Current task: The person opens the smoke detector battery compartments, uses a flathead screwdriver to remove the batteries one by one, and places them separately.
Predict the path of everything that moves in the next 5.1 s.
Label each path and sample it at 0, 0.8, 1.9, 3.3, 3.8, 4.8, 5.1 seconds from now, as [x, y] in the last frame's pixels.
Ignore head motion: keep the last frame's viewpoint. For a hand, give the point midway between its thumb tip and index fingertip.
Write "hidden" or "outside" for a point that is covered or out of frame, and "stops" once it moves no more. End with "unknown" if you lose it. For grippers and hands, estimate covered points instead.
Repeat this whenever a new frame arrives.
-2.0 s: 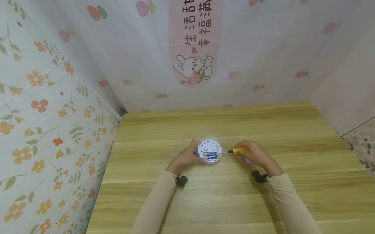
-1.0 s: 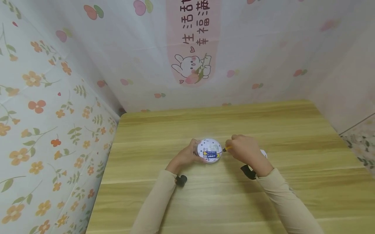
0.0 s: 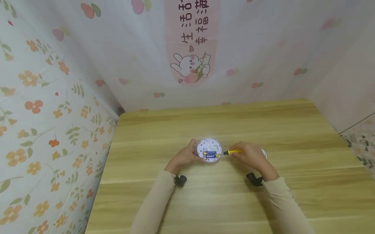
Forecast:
yellow-handled flathead screwdriver: [229, 153] [240, 152] [241, 162] [241, 162] [242, 161] [243, 159] [244, 159]
right hand: [232, 154] [244, 155] [245, 163] [247, 163] stops

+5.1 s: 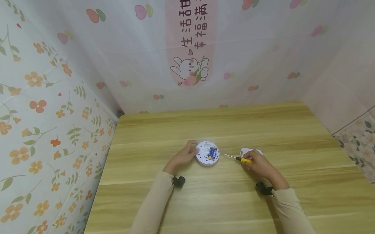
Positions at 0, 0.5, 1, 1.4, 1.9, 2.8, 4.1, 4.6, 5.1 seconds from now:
yellow-handled flathead screwdriver: [241, 159] [239, 158] [233, 154] [230, 151] [227, 149] [230, 152] [231, 151] [230, 149] [229, 147]
left hand: [201, 147] [204, 149] [205, 153] [205, 153] stops
right hand: [245, 162] [243, 161] [238, 156] [234, 153] [231, 150] [235, 153] [234, 153] [234, 150] [232, 149]

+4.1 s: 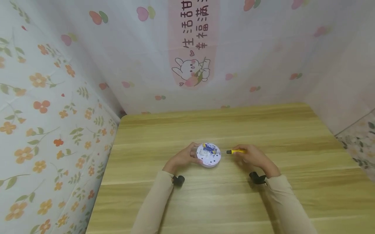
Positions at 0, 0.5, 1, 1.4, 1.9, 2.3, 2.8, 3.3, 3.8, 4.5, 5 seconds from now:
yellow-handled flathead screwdriver: [232, 151] [231, 150] [230, 148] [233, 150] [233, 153] [233, 155] [239, 151] [248, 159] [249, 166] stops
right hand: [236, 153] [235, 151] [234, 149] [236, 151] [237, 156] [236, 157] [242, 154] [252, 161] [253, 168] [251, 163] [238, 147]

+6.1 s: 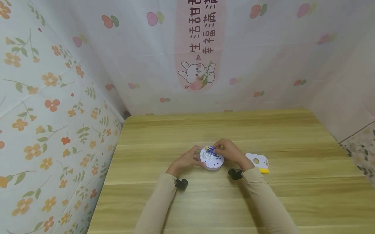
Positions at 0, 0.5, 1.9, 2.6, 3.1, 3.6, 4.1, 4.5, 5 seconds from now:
blue and yellow battery: [213, 150] [211, 150] [232, 156] [233, 154] [232, 148] [231, 140] [230, 128] stops
blue and yellow battery: [213, 153] [213, 153] [213, 153] [213, 153] [213, 153] [213, 153] [215, 152] [223, 149] [232, 151]
right hand: [215, 151] [215, 150] [237, 156] [236, 154] [228, 150] [220, 155] [222, 152] [231, 149] [239, 151]

